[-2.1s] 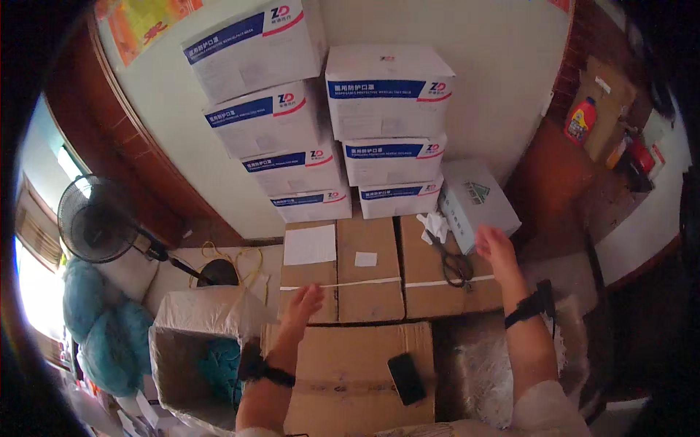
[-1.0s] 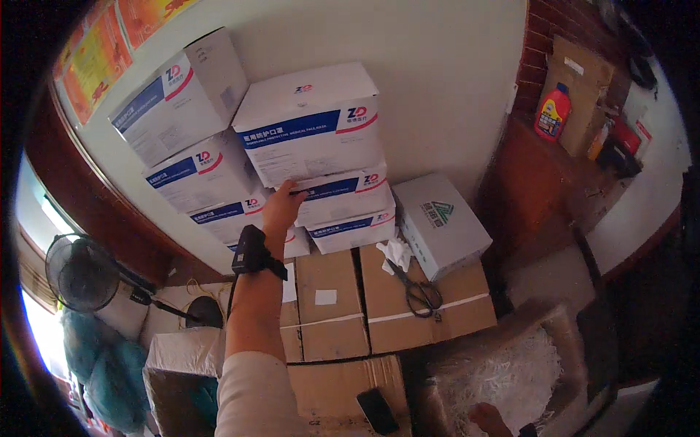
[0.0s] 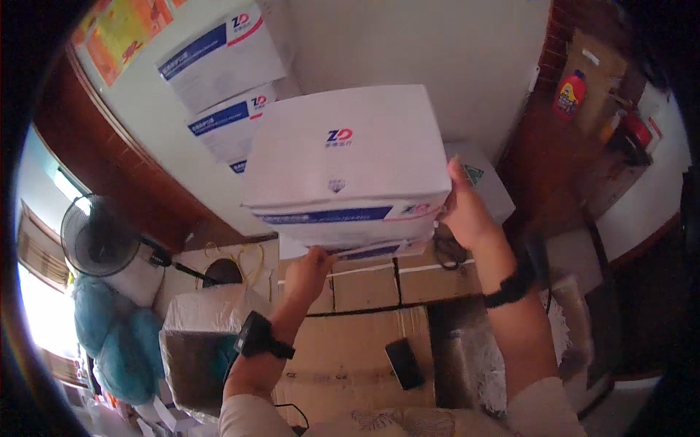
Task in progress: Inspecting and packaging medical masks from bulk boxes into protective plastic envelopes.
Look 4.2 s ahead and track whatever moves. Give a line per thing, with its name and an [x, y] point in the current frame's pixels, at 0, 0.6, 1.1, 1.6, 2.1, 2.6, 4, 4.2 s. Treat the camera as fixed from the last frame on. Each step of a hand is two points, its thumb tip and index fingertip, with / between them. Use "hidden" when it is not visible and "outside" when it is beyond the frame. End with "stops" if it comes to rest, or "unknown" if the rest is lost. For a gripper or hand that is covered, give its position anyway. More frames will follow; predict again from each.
white ZD mask box: [345, 164] [225, 333] [189, 343] [208, 369] [259, 378] [288, 386] [309, 427] [310, 426]
white ZD mask box: [366, 249] [341, 322] [332, 318] [308, 286] [307, 294] stops
left hand: [332, 259]/[322, 259] [215, 383]/[213, 382] [199, 361]/[180, 350] [244, 401]/[213, 390] [257, 410]/[237, 399] [250, 412]/[262, 396] outside outside/[315, 434]
right hand: [453, 164]/[430, 159] [347, 357]/[345, 326] [349, 358]/[337, 322] [309, 314]/[308, 282] [326, 378]/[328, 351] [356, 390]/[353, 380] [344, 427]/[345, 407] [344, 426]/[338, 401]

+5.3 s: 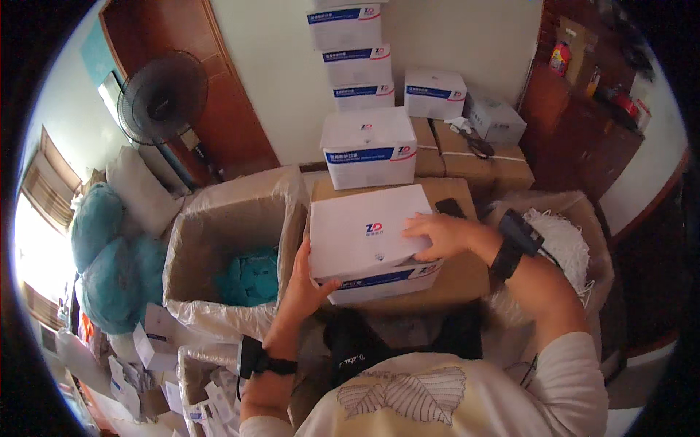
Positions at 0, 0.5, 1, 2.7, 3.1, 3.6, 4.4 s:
white ZD mask box: [374, 243] [368, 237] [365, 261] [368, 239] [368, 238] [375, 241] [375, 255]
left hand: [339, 282]/[308, 238] [326, 268]/[307, 249] [326, 313]/[309, 292] [306, 252]/[284, 230] [306, 247]/[293, 235] [318, 242]/[304, 228] [368, 227]/[362, 223]
right hand: [421, 259]/[406, 234] [423, 153]/[417, 142] [390, 167]/[404, 150] [435, 221]/[434, 193] [439, 229]/[440, 225] [431, 232]/[436, 222] [418, 224]/[415, 225]

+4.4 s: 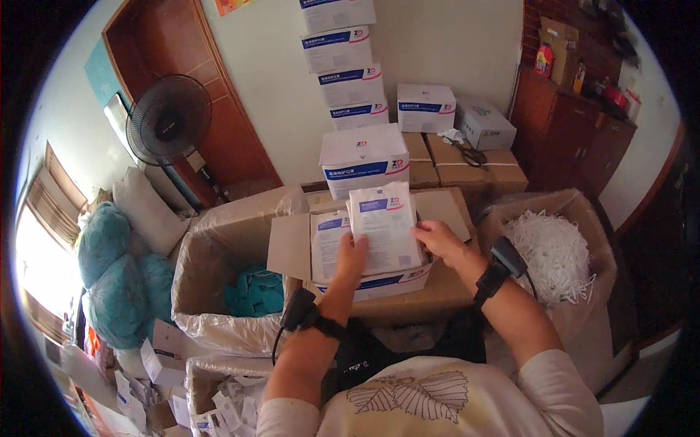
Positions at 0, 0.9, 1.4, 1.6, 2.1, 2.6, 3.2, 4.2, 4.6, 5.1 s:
bunch of white mask pouches: [384, 227] [369, 289] [392, 343] [397, 346] [370, 339] [343, 337] [335, 339] [359, 392] [379, 397] [375, 393]
left hand: [366, 235]/[360, 233] [314, 260]/[318, 246] [355, 324]/[351, 312] [361, 332]/[356, 314] [333, 331]/[343, 324] [299, 340]/[309, 324] [293, 348]/[300, 332] [359, 364]/[356, 366] [374, 367]/[383, 372] [363, 364]/[360, 366]
right hand: [412, 230]/[410, 231] [401, 294]/[399, 264] [422, 346]/[416, 330] [426, 350]/[419, 334] [411, 352]/[405, 336] [397, 347]/[401, 342] [378, 339]/[385, 338] [370, 366]/[379, 356] [387, 384]/[390, 378] [366, 372]/[376, 365]

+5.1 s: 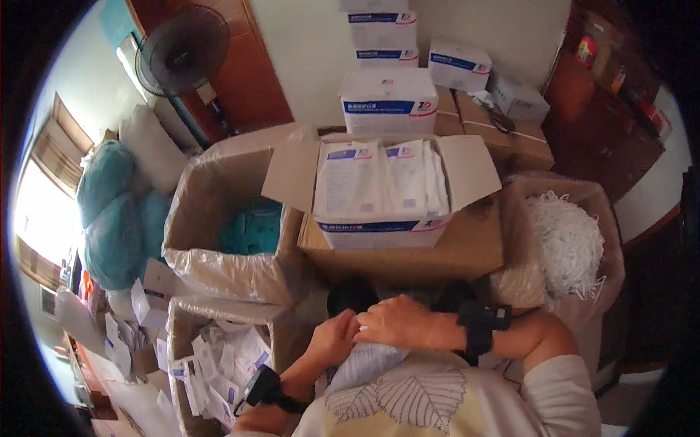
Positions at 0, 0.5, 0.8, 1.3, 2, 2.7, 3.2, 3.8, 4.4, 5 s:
bunch of white mask pouches: [366, 358] [361, 356] [368, 336] [375, 343] [345, 347] [347, 341] [346, 343] [355, 341] [368, 334] [225, 358]
stack of teal masks: hidden [358, 330] [364, 320] [367, 303] [386, 347] [385, 343] [385, 347] [415, 340] [426, 267] [400, 252]
left hand: [358, 321]/[354, 324] [345, 298]/[346, 304] [334, 296]/[334, 302] [330, 312]/[330, 315] [323, 315]/[326, 318] [332, 315]/[331, 313] [333, 314]/[334, 310] [332, 318]/[333, 314] [323, 316]/[321, 313] [244, 375]/[237, 369]
right hand: [360, 333]/[372, 325] [383, 372]/[401, 362] [405, 334]/[417, 322] [395, 286]/[392, 282] [361, 325]/[359, 311] [366, 314]/[365, 308] [361, 322]/[364, 314] [376, 308]/[373, 307] [397, 263]/[390, 267] [407, 219]/[396, 223]

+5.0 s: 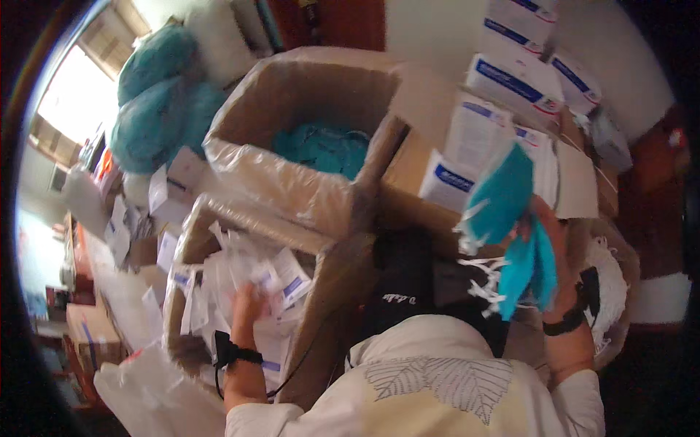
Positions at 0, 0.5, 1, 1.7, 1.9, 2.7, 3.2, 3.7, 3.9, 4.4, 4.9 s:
stack of teal masks: [514, 235] [505, 292] [533, 284] [513, 277] [509, 265] [500, 252] [484, 252] [538, 226] [593, 194] [659, 174] [651, 187]
bunch of white elastic straps: hidden hidden hidden hidden hidden hidden hidden [524, 279] [583, 262] [587, 235] [585, 179]
left hand: [256, 298]/[250, 288] [487, 258]/[491, 231] [502, 241]/[519, 233] [505, 268]/[505, 237] [485, 245]/[490, 227] [495, 265]/[477, 223] [461, 259]/[453, 226] [519, 225]/[519, 173] [566, 245]/[547, 159] [548, 221]/[550, 216] [504, 154]/[513, 144]
right hand: [538, 207]/[520, 205] [532, 250]/[521, 247] [571, 257]/[561, 263] [543, 248]/[539, 257] [555, 240]/[547, 245] [530, 218]/[531, 215] [511, 263]/[504, 261] [563, 245]/[562, 211] [611, 204]/[607, 181] [674, 187]/[658, 158] [668, 197]/[658, 174]

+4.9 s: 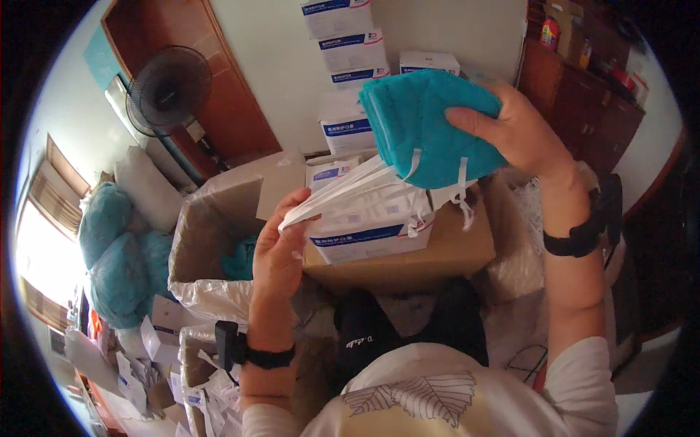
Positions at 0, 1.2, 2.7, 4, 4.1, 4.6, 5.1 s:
stack of teal masks: [432, 129] [446, 164] [359, 259] [394, 249] [394, 249] hidden hidden
bunch of white elastic straps: [350, 191] [447, 240] [383, 312] [360, 272] [361, 272] [367, 277] [362, 281]
left hand: [293, 220]/[302, 206] [354, 265]/[347, 231] [396, 356]/[404, 325] [338, 248]/[353, 253] [339, 248]/[354, 253] [349, 258]/[368, 259] [351, 262]/[369, 262]
right hand: [452, 116]/[442, 107] [458, 152]/[448, 144] [365, 253]/[365, 264] [389, 272]/[382, 277] [387, 275]/[381, 279] [377, 269]/[373, 274] [372, 272]/[366, 282]

